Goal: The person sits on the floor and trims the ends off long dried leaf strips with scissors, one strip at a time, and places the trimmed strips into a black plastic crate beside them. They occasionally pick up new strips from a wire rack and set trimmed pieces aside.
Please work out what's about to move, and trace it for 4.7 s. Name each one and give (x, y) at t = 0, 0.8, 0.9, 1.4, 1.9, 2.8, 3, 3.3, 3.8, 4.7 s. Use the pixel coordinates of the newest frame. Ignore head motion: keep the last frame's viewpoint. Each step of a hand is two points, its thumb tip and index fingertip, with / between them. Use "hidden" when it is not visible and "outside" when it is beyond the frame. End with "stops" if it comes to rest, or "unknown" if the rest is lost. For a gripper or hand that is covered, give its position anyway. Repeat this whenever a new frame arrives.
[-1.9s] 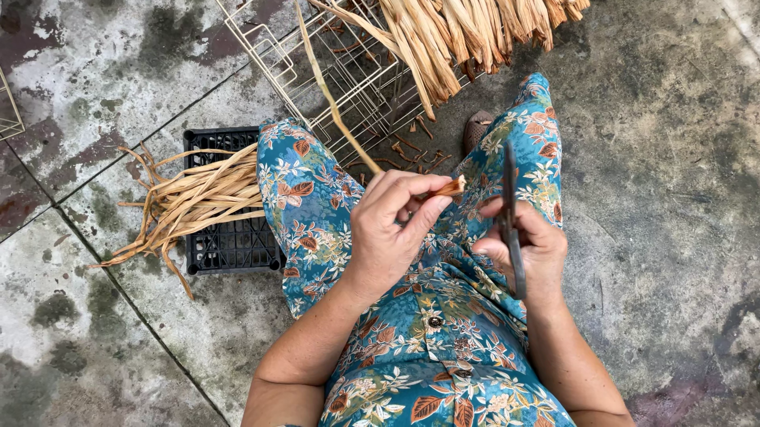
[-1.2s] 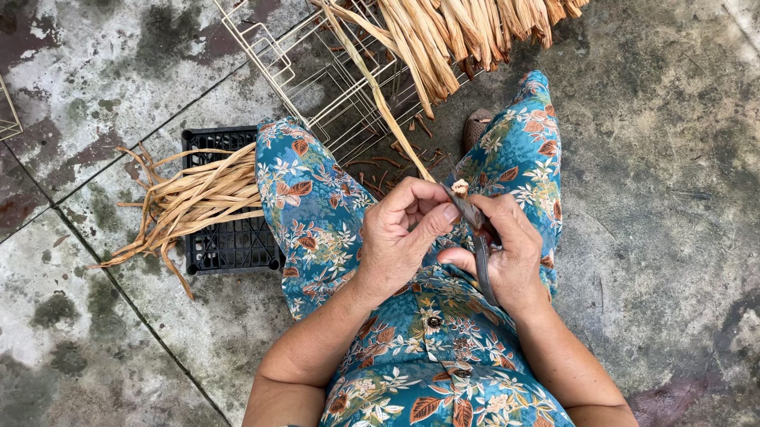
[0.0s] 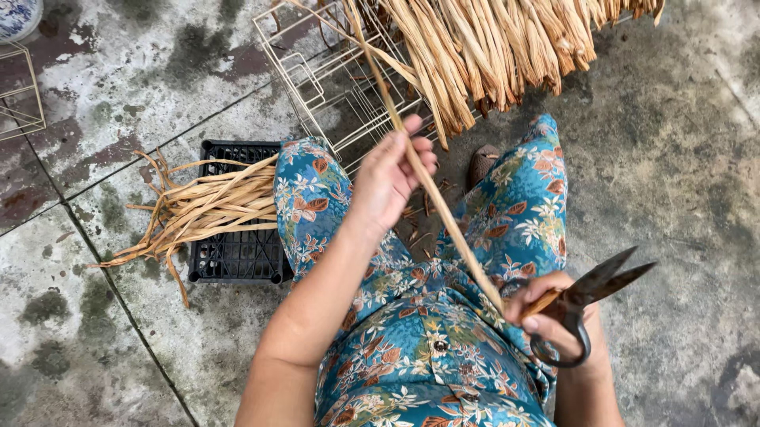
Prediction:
dark metal scissors: (572, 302) (517, 271) (503, 269) (509, 238) (472, 273) (513, 236) (514, 224) (503, 227) (482, 215) (469, 219)
long dried leaf strip: (432, 192) (364, 242) (376, 246) (419, 266) (340, 237) (315, 201) (60, 183) (119, 174) hidden hidden
long dried leaf strip: (382, 56) (382, 56) (382, 56) (382, 56) (382, 56) (382, 56) (382, 56) (382, 56) (382, 56) (327, 42)
left hand: (395, 132)/(415, 119) (366, 149)/(385, 136) (387, 177)/(405, 165) (417, 232)/(434, 223) (297, 170)/(293, 144) (326, 207)/(324, 197) (123, 181)/(115, 170) (158, 176)/(150, 167) (357, 120)/(357, 116) (318, 56)/(325, 46)
right hand: (527, 321)/(534, 297) (492, 301)/(502, 246) (483, 297)/(492, 237) (488, 280)/(489, 233) (466, 292)/(472, 262) (491, 256)/(501, 232) (496, 245)/(505, 222) (486, 245)/(494, 220) (465, 234)/(468, 213) (458, 236)/(459, 216)

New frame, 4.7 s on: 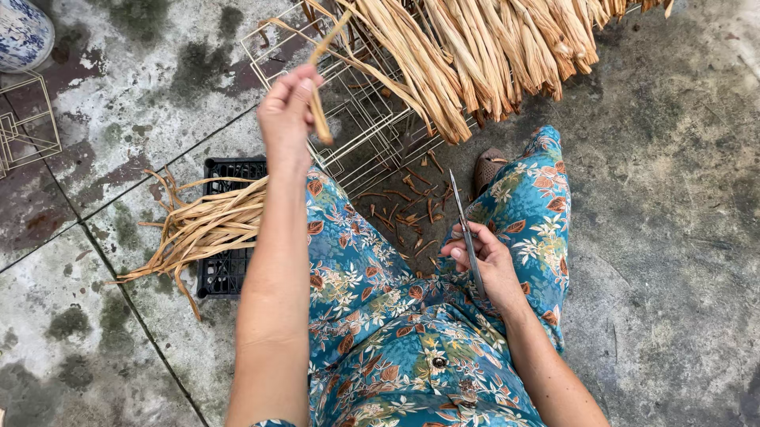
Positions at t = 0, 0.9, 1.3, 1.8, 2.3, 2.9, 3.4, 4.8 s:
dark metal scissors: (465, 231) (469, 229) (491, 240) (475, 271) (477, 275) (506, 263) (604, 266) (488, 290)
long dried leaf strip: (311, 69) (365, 161) (397, 217) (346, 284) (359, 291) (378, 286) (444, 264) (442, 299)
left hand: (307, 79)/(313, 70) (7, 51)/(11, 57) (389, 217)/(398, 202) (450, 250)/(451, 226) (465, 259)/(459, 250) (473, 271)/(482, 252) (406, 257)/(428, 250) (432, 274)/(437, 257)
right hand: (454, 249)/(456, 228) (456, 248)/(458, 226) (466, 274)/(480, 225) (447, 313)/(472, 240) (446, 312)/(475, 248) (460, 282)/(483, 248) (552, 265)/(573, 248) (466, 329)/(486, 271)

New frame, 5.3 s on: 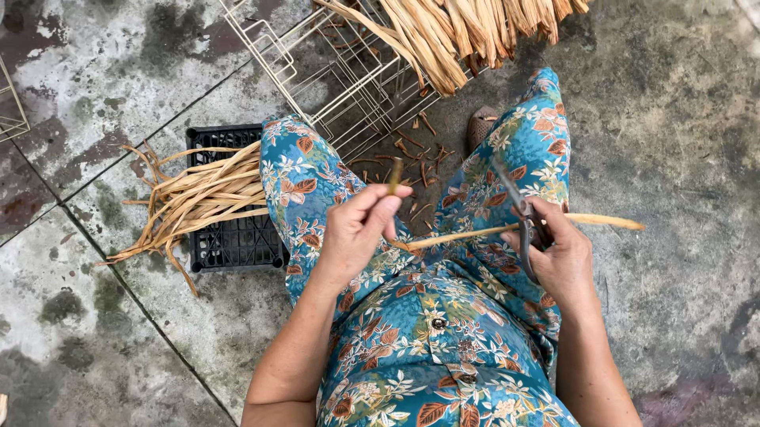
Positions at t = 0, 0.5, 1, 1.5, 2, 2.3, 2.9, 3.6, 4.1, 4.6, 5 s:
dark metal scissors: (524, 213) (498, 197) (514, 184) (498, 171) (452, 170) (454, 170) (458, 170) (462, 183) (489, 168) (518, 171) (518, 212)
long dried leaf strip: (463, 235) (429, 190) (160, 139) hidden hidden hidden hidden hidden hidden hidden hidden
pair of dried leaf strips: hidden hidden hidden hidden hidden (361, 18) outside (384, 88) (418, 114) (382, 150) (374, 155)
left hand: (394, 199)/(405, 189) (390, 192)/(391, 162) (92, 179)/(113, 157) (138, 195)/(153, 195) (325, 44)/(328, 32) (380, 18)/(374, 2) outside (405, 138)/(407, 116) (435, 197)/(451, 151) (435, 196)/(431, 185) (416, 188)/(407, 182)
right hand: (509, 239)/(523, 203) (495, 224)/(504, 193) (496, 197)/(513, 168) (481, 187)/(493, 162) (442, 186)/(449, 164) (445, 188)/(452, 165) (448, 183)/(454, 162) (438, 201)/(453, 171) (456, 197)/(465, 174) (497, 194)/(489, 175) (491, 253)/(502, 191)

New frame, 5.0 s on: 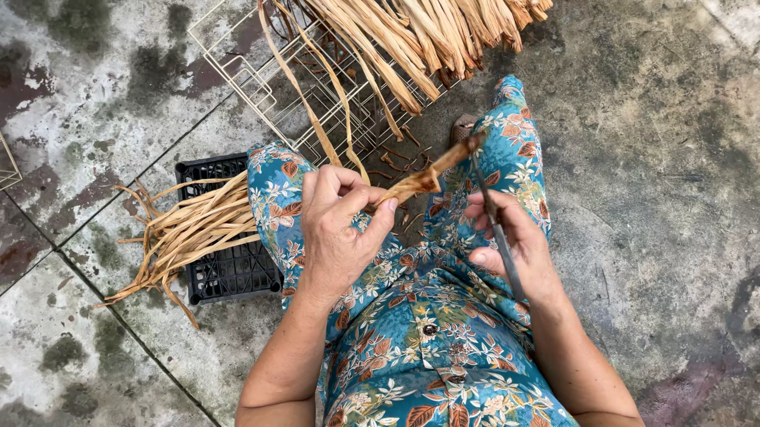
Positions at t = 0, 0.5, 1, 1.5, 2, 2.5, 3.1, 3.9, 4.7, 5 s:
dark metal scissors: (493, 216) (502, 219) (490, 237) (520, 220) (530, 211) (579, 218) (512, 247) (493, 200) (463, 195) (487, 192)
pair of dried leaf strips: (350, 176) (333, 192) (328, 202) (334, 202) (355, 224) (381, 206) (343, 207) (371, 251) (354, 257) (347, 261)
left hand: (393, 202)/(384, 198) (404, 211)/(396, 211) (412, 208)/(412, 194) (419, 212)/(419, 195) (459, 240)/(456, 220) (392, 202)/(414, 192) (268, 103)/(291, 86) (394, 217)/(403, 205) (344, 215)/(369, 206) (340, 219)/(364, 211)
right hand: (471, 256)/(478, 197) (478, 251)/(484, 217) (459, 269)/(474, 216) (480, 241)/(496, 209) (478, 231)/(499, 199) (522, 239)/(542, 207) (496, 269)/(503, 230) (470, 233)/(477, 196) (468, 220)/(446, 201) (476, 208)/(467, 192)

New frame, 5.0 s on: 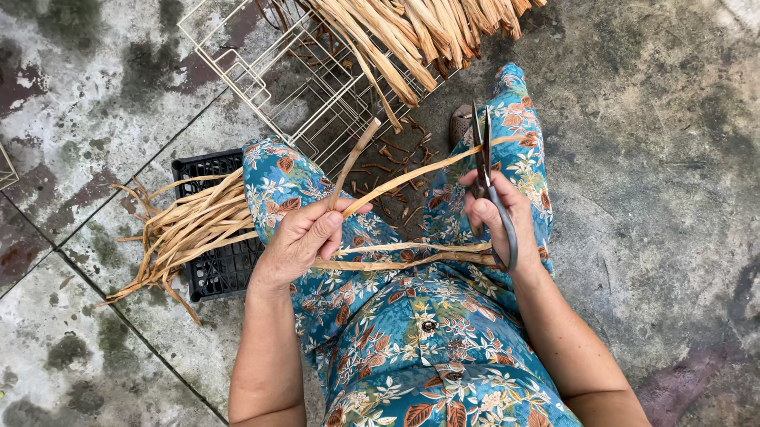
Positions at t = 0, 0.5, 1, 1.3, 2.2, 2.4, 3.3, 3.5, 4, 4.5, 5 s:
dark metal scissors: (486, 184) (435, 239) (424, 222) (413, 223) (442, 192) (456, 183) (501, 176) (519, 175) (515, 177) (496, 208) (512, 220)
pair of dried leaf strips: (344, 257) (301, 248) (327, 187) (321, 193) (185, 229) hidden hidden hidden hidden hidden hidden
long dried leaf strip: hidden hidden hidden hidden (365, 68) (365, 68) (365, 68) (347, 55) (263, 36) (334, 125) (321, 176)
left hand: (336, 215)/(360, 206) (232, 184)/(264, 176) (327, 199)/(339, 177) (343, 210)/(367, 202) (190, 213)/(202, 216) (237, 221)/(234, 218) (389, 87)/(385, 76) (371, 75)/(371, 62) (317, 84)/(304, 54) (415, 182)/(408, 176) (433, 209)/(424, 200)
right hand: (475, 201)/(465, 184) (430, 268)/(429, 232) (417, 246)/(417, 215) (410, 250)/(407, 218) (432, 213)/(432, 193) (444, 202)/(444, 183) (495, 193)/(478, 176) (510, 190)/(494, 174) (501, 194)/(493, 174) (476, 248)/(482, 189) (489, 251)/(497, 215)

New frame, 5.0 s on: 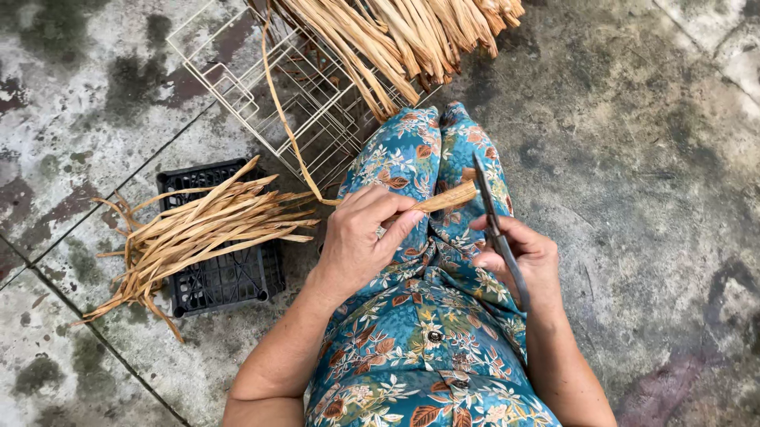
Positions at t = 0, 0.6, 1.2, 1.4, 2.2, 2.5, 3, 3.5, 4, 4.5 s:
dark metal scissors: (495, 228) (508, 203) (522, 208) (513, 210) (518, 257) (511, 232) (515, 186) (500, 178) stops
long dried leaf strip: (311, 184) (467, 206) (444, 221) (379, 224) (383, 219) (381, 230) (166, 194) hidden hidden hidden
long dried leaf strip: hidden hidden hidden hidden hidden hidden hidden hidden (348, 72) (328, 76)
left hand: (419, 216)/(411, 208) (476, 322)/(481, 332) (428, 231)/(438, 202) (455, 238)/(463, 225) (401, 219)/(405, 218) (410, 234)/(414, 230) (162, 183)/(168, 172) unknown
right hand: (474, 257)/(480, 223) (486, 216)/(485, 198) (481, 220)/(500, 200) (475, 217)/(495, 197) (522, 276)/(501, 254) (516, 244)/(496, 239) (512, 195)/(499, 191) (499, 181)/(486, 182) stops

